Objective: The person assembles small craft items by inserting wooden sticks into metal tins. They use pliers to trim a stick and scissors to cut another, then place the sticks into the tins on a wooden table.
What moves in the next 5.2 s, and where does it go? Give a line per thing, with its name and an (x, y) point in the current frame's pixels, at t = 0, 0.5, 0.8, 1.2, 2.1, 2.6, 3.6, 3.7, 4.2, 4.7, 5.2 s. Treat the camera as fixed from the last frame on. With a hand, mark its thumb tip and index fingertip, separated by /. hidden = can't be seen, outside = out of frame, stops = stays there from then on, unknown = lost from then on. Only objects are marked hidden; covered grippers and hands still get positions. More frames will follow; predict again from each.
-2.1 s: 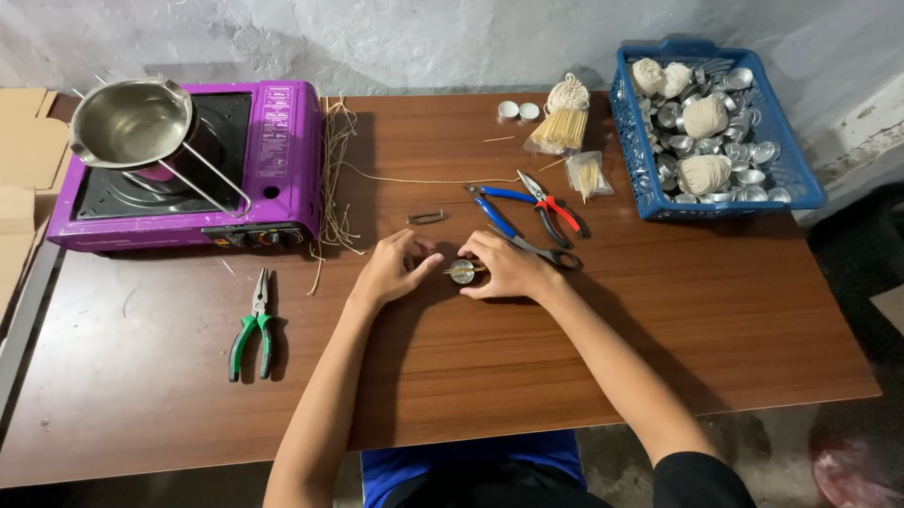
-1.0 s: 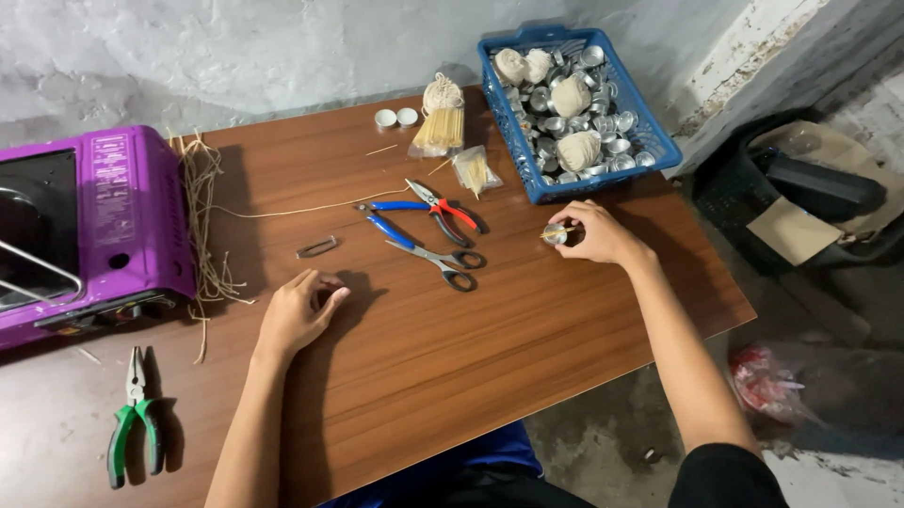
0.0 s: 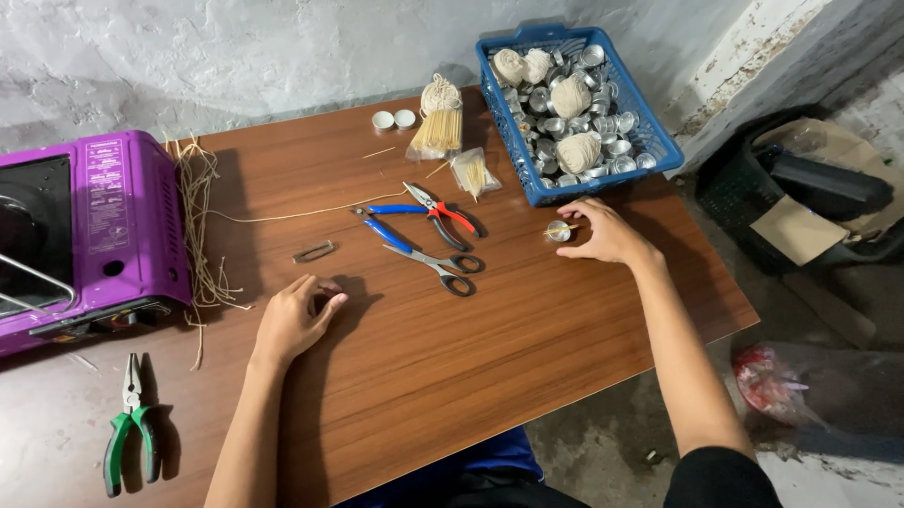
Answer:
small empty metal tin: hidden hidden hidden (626, 129) (580, 176) (424, 278) (371, 290) (371, 291) (360, 313) stops
strip of copper-coloured staples: (314, 253) (314, 253) (314, 253) (314, 253) (314, 253) (314, 253) (314, 253) (314, 253) (316, 252) (338, 269) (341, 273)
left hand: (341, 300)/(335, 290) (350, 292)/(331, 292) (346, 291)/(331, 289) (354, 290)/(337, 287) (445, 274)/(444, 264) (397, 281)/(424, 262) (359, 291)/(382, 265) (354, 296)/(367, 268) (308, 258)/(283, 263) (335, 272)/(326, 257) (339, 259)/(334, 249)
right hand: (562, 257)/(561, 215) (619, 139)/(618, 134) (613, 153)/(623, 137) (619, 148)/(617, 136) (571, 193)/(574, 154) (420, 300)/(407, 267) (370, 304)/(363, 277) (369, 307)/(364, 277) (363, 336)/(365, 282) (356, 273)/(348, 249) (345, 267)/(342, 253)

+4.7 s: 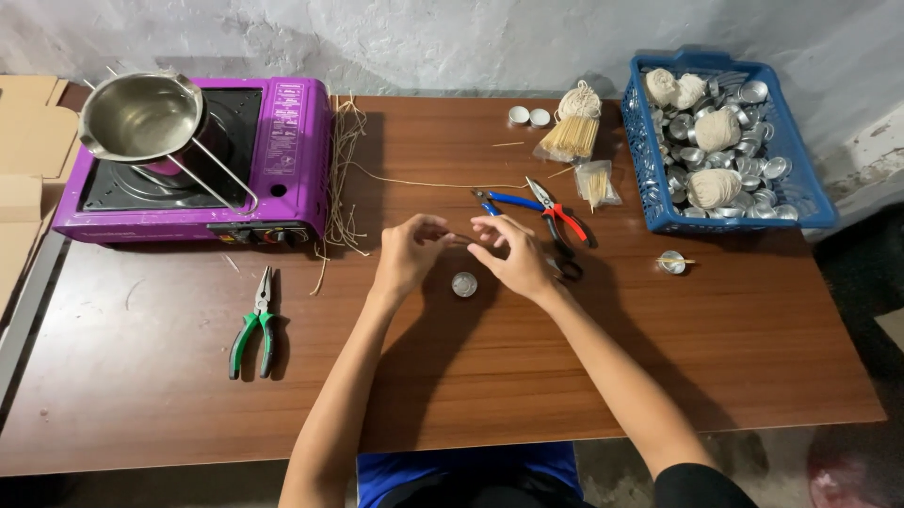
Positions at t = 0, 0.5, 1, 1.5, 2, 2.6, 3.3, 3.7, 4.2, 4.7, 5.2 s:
blue-handled cutting pliers: (500, 203) (500, 203) (500, 203) (500, 203) (500, 203) (497, 204) (496, 253) stops
right hand: (472, 246)/(472, 223) (462, 238)/(462, 225) (470, 232)/(469, 225) (469, 231)/(469, 226) (497, 230)/(497, 214) (492, 223)/(516, 189) (493, 267)/(498, 248) stops

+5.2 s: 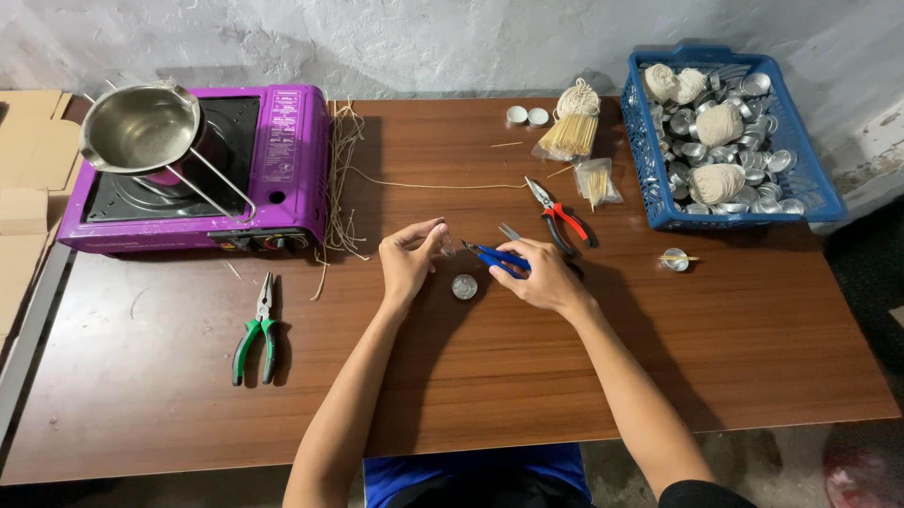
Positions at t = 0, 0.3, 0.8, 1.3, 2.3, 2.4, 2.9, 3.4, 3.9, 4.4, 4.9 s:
strip of copper-coloured staples: (446, 244) (448, 244) (446, 244) (434, 239) (417, 228) stops
blue-handled cutting pliers: (493, 257) (490, 255) (490, 257) (496, 254) (504, 268) (504, 265) (487, 214) (454, 217) (475, 215) stops
black-handled scissors: (513, 236) (513, 236) (513, 236) (513, 236) (513, 236) (513, 236) (513, 236) (524, 244) (534, 252) (541, 259) (550, 258)
left hand: (448, 227)/(439, 218) (448, 229)/(443, 219) (447, 229)/(440, 219) (439, 224)/(432, 213) (461, 248)/(459, 243) (455, 243)/(454, 243) (411, 216)/(411, 210) (416, 217)/(413, 213) (420, 225)/(413, 229) (424, 266)/(420, 263) (416, 273)/(411, 264)
right hand: (491, 269)/(494, 254) (490, 266)/(495, 251) (490, 265)/(491, 258) (493, 261)/(500, 254) (501, 278)/(507, 265) (500, 276)/(507, 259) (483, 237)/(490, 201) (455, 239)/(456, 190) (537, 259)/(545, 243) (556, 285)/(561, 257) (560, 287)/(560, 269)

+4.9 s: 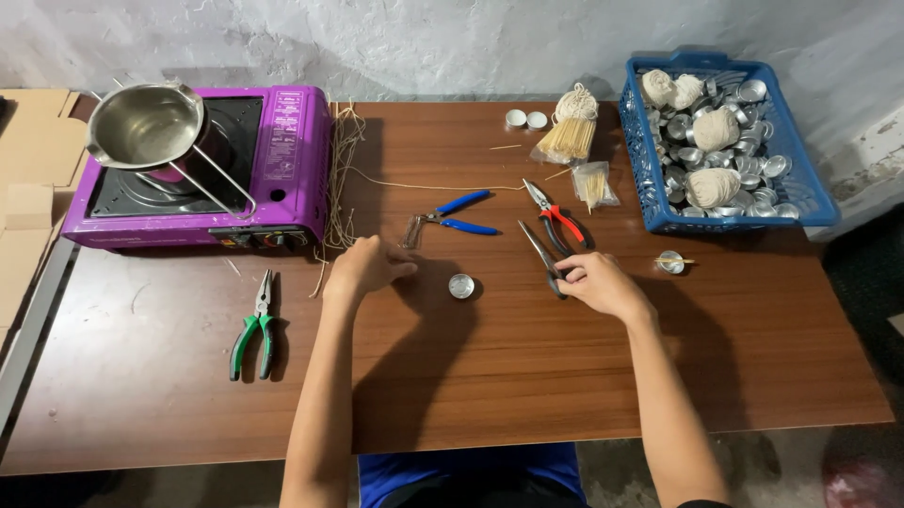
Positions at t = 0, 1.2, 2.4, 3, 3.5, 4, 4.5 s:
black-handled scissors: (547, 258) (530, 222) (523, 226) (519, 226) (534, 243) (530, 249) (528, 254)
left hand: (414, 271)/(409, 263) (491, 178)/(486, 176) (491, 190)/(492, 186) (490, 177)/(484, 172) (440, 196)/(439, 191) (425, 264)/(422, 255) (423, 268)/(419, 261)
right hand: (556, 287)/(557, 270) (519, 222)/(519, 238) (513, 231)/(516, 245) (509, 235)/(513, 242) (537, 267)/(537, 248) (543, 274)/(542, 251) (544, 273)/(546, 259)

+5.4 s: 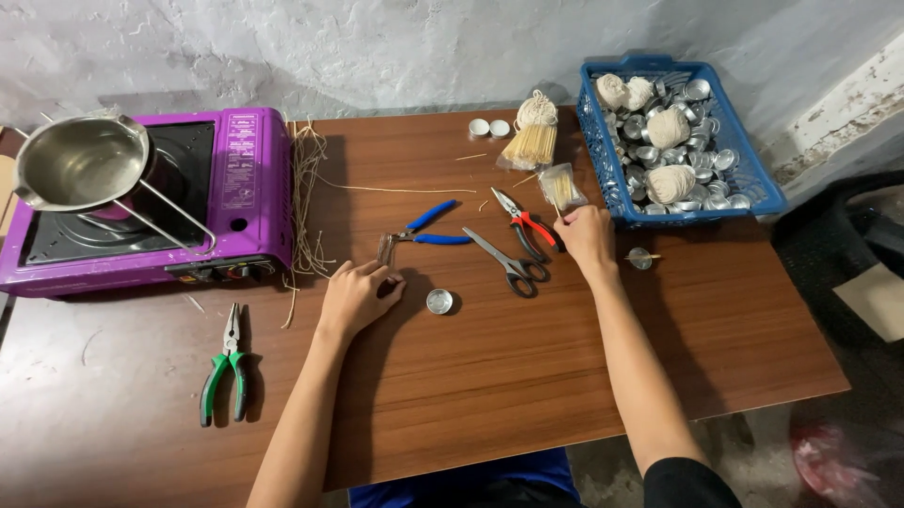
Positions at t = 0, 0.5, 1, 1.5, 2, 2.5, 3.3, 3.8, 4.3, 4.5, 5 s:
pair of wooden toothpicks: (558, 210) (557, 226) (557, 226) (557, 226) (557, 226) (562, 224) (555, 220) (492, 257) (449, 292) (450, 287) (441, 284)
left hand: (401, 287)/(391, 281) (401, 286)/(393, 281) (399, 286)/(395, 281) (398, 288)/(393, 282) (400, 287)/(394, 280) (400, 287)/(392, 280) (398, 283)/(392, 277) (435, 282)/(434, 267) (449, 287)/(445, 281) (454, 287)/(449, 279) (431, 278)/(429, 271)
right hand: (557, 222)/(560, 220) (558, 210)/(563, 196) (576, 207)/(570, 207) (575, 210)/(569, 210) (568, 213)/(572, 211) (575, 237)/(583, 238) (554, 234)/(557, 230) (488, 275)/(488, 266) (451, 302)/(449, 295) (452, 298)/(450, 283) (451, 294)/(448, 285)

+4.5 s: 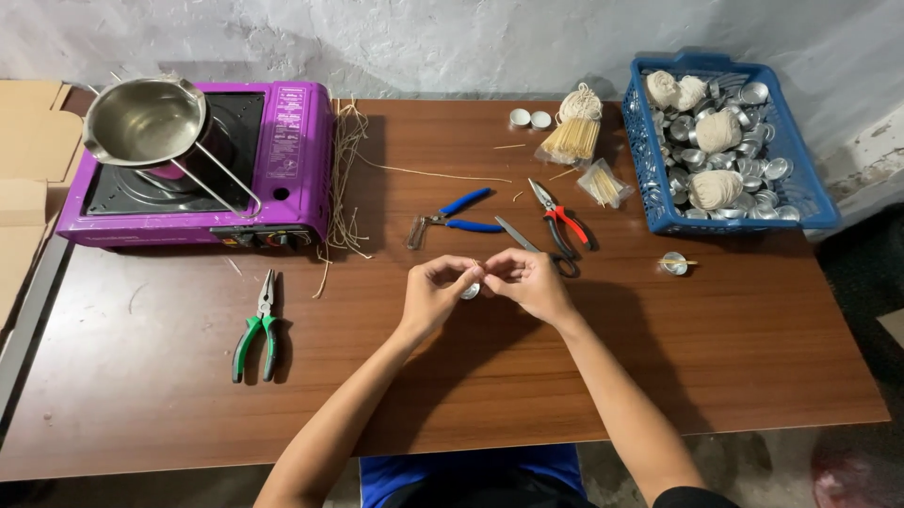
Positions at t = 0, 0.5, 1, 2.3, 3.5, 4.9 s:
left hand: (486, 271)/(482, 263) (464, 260)/(463, 253) (428, 272)/(420, 265) (472, 264)/(474, 255) (472, 266)/(471, 261) (477, 273)/(476, 263)

